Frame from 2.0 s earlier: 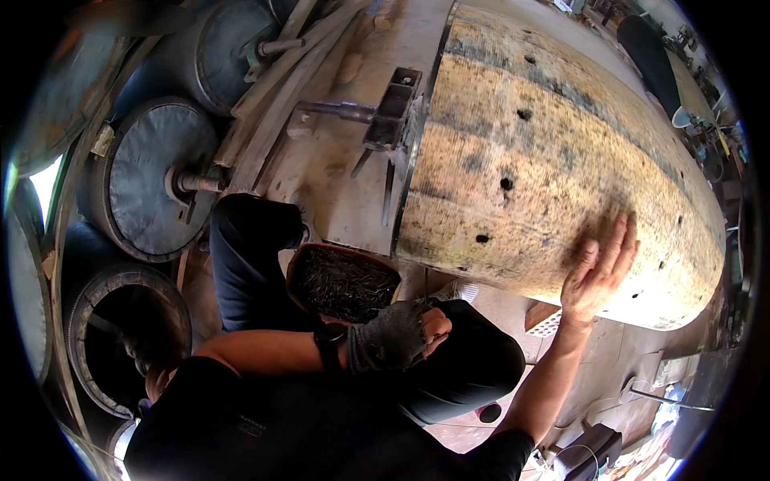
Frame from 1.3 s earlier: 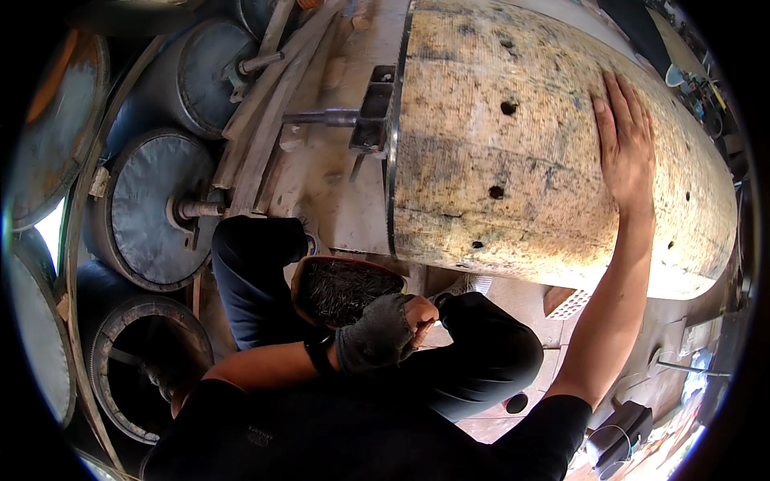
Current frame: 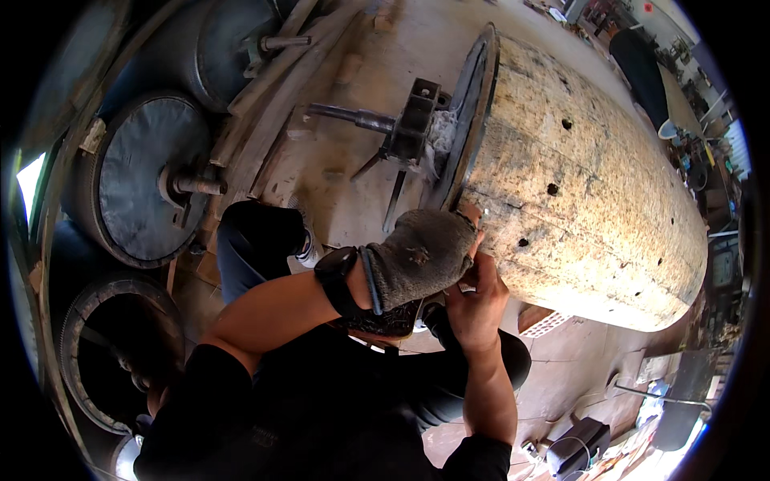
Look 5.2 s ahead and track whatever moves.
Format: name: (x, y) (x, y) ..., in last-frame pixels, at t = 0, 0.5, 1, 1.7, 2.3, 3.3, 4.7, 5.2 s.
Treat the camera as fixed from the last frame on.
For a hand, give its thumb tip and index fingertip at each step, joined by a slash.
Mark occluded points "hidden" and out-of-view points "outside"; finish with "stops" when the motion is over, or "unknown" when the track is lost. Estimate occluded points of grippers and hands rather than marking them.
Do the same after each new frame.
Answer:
thin serrated metal strip: (462, 253) (452, 228) (451, 207) (450, 209) (447, 212) (429, 205) (432, 200) (431, 189)
left hand: (479, 242)/(473, 228) (394, 245)/(412, 201) (399, 264)/(412, 217) (386, 258)/(411, 215) (384, 257)/(410, 214) (405, 259)/(403, 227) (411, 257)/(402, 240) (402, 248)/(395, 230)
right hand: (445, 273)/(463, 260) (432, 225)/(448, 227) (441, 183)/(458, 193) (451, 176)/(465, 187) (445, 183)/(461, 189) (430, 182)/(457, 143) (445, 159)/(455, 131) (443, 141)/(452, 121)

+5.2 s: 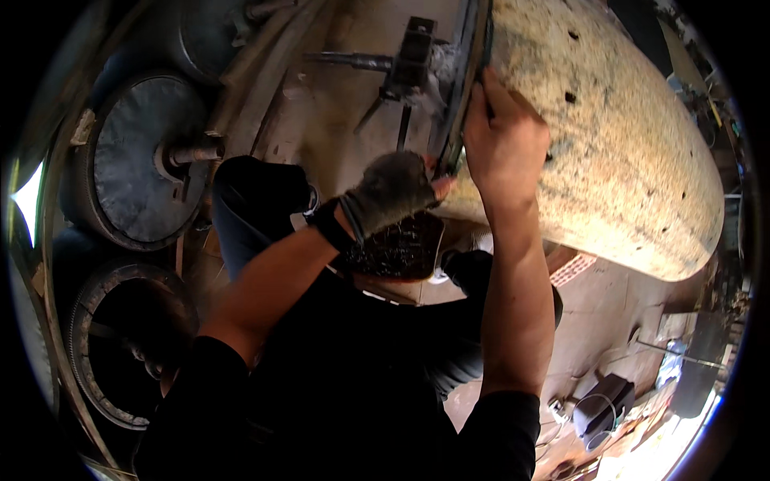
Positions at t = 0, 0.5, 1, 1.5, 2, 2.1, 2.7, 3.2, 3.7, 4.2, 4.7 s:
thin serrated metal strip: (462, 130) (452, 135) (453, 131) (454, 130) (453, 131) (453, 131) (462, 122) (465, 122) (467, 113) stops
left hand: (446, 186)/(435, 171) (449, 174)/(432, 156) (448, 174)/(431, 157) (451, 178)/(433, 161) (451, 175)/(431, 165) (452, 175)/(431, 166) (454, 171)/(430, 166) (455, 175)/(433, 167) (410, 254)/(400, 236) (409, 291)/(405, 253) (414, 269)/(403, 253)

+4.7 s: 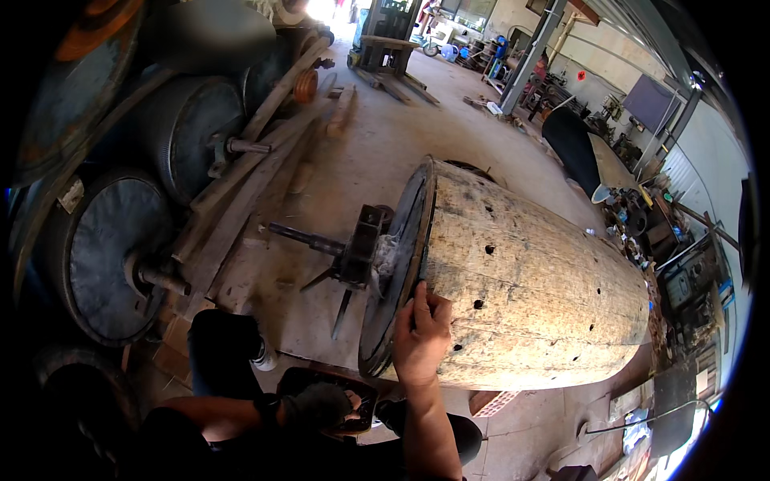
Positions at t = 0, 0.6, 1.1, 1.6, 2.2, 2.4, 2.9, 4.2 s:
thin serrated metal strip: (401, 322) (399, 319) (409, 293) (412, 289) (411, 318) (398, 321) (383, 317) (416, 331)
hammer: hidden hidden hidden hidden hidden hidden (383, 473) (498, 309)
left hand: (356, 420)/(347, 408) (360, 313)/(370, 307) (411, 260)/(435, 226) (420, 265)/(455, 227) (431, 285)/(452, 258) (425, 253)/(452, 228) (420, 247)/(426, 237) (456, 272)/(483, 237)
right hand: (414, 305)/(422, 284) (413, 306)/(421, 283) (411, 307)/(420, 283) (410, 308)/(418, 283) (404, 336)/(420, 308) (489, 417)/(499, 406) outside (478, 350)/(473, 360)

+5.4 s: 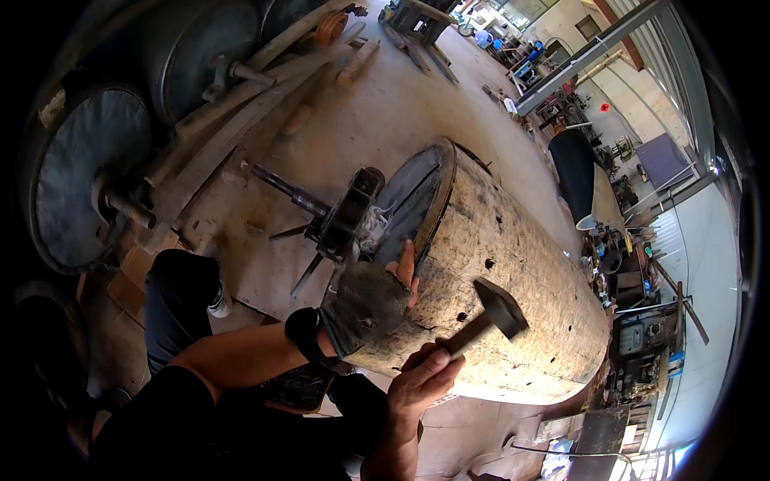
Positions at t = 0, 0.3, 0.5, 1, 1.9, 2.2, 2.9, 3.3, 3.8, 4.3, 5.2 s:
thin serrated metal strip: (407, 307) (407, 307) (407, 304) (407, 296) (408, 297) (409, 296) (411, 295) (410, 293) (409, 300) (393, 323) (395, 315)
hammer: (484, 322) (491, 334) (458, 301) (481, 288) (518, 321) (494, 307) (500, 316) (458, 299) (455, 303) (431, 302) (392, 341)
left hand: (411, 283)/(413, 238) (414, 286)/(416, 240) (409, 286)/(413, 239) (416, 290)/(415, 241) (414, 289)/(413, 241) (415, 289)/(414, 240) (417, 290)/(416, 243) (418, 288)/(413, 243) (416, 294)/(415, 246) (393, 303)/(396, 259) (284, 389)/(284, 381)
right hand: (442, 346)/(434, 343) (451, 353)/(436, 345) (440, 341)/(424, 344) (473, 333)/(454, 345) (472, 344)/(445, 350) (468, 338)/(442, 343) (448, 340)/(438, 350) (439, 340)/(434, 354) (438, 340)/(435, 350) (418, 338)/(393, 351) (373, 371)/(358, 380)

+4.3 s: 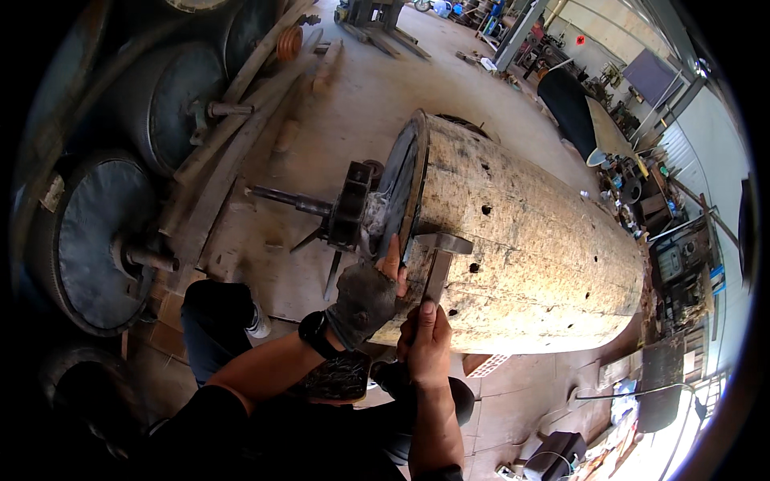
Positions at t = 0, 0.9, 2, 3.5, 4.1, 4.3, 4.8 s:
hammer: (439, 265) (414, 312) (414, 313) (437, 309) (441, 298) (469, 317) (444, 293)
left hand: (403, 274)/(393, 231) (328, 386)/(327, 378) (393, 277)/(420, 234) (403, 291)/(392, 248) (404, 285)/(394, 246) stops
right hand: (435, 301)/(416, 321) (402, 345)/(392, 358) (402, 347)/(397, 357) (427, 338)/(430, 341) (430, 332)/(439, 338) (442, 341)/(444, 342) (441, 324)/(424, 335)

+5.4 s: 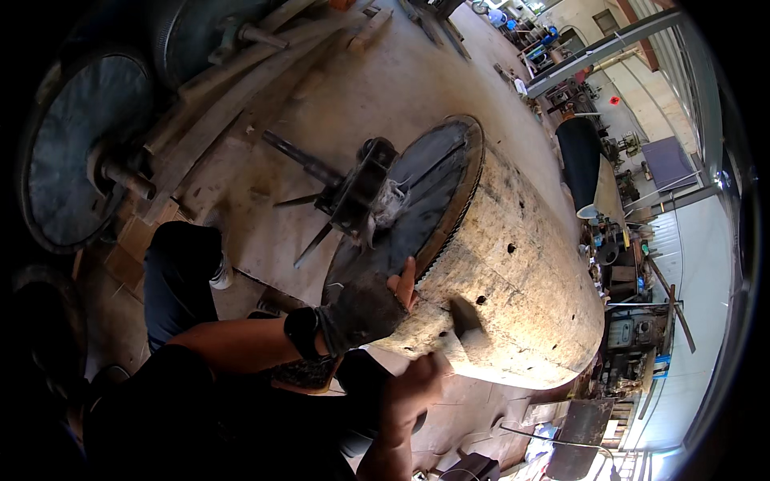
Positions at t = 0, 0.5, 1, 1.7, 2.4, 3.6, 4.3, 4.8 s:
hammer: (457, 339) (451, 316) (482, 292) (467, 297) (454, 302) (411, 346) (400, 343) (397, 338)
left hand: (413, 298)/(415, 258) (416, 293)/(422, 249) (434, 268)/(443, 225) (395, 272)/(399, 250) (337, 373)/(335, 364) (378, 311)/(387, 315) (371, 317)/(380, 316) (386, 318)/(391, 314)
right hand: (424, 357)/(425, 361) (429, 344)/(419, 349) (461, 324)/(453, 330) (419, 239)/(415, 241) (429, 334)/(419, 342) (391, 369)/(380, 375) (380, 368)/(377, 373) (381, 366)/(384, 369)

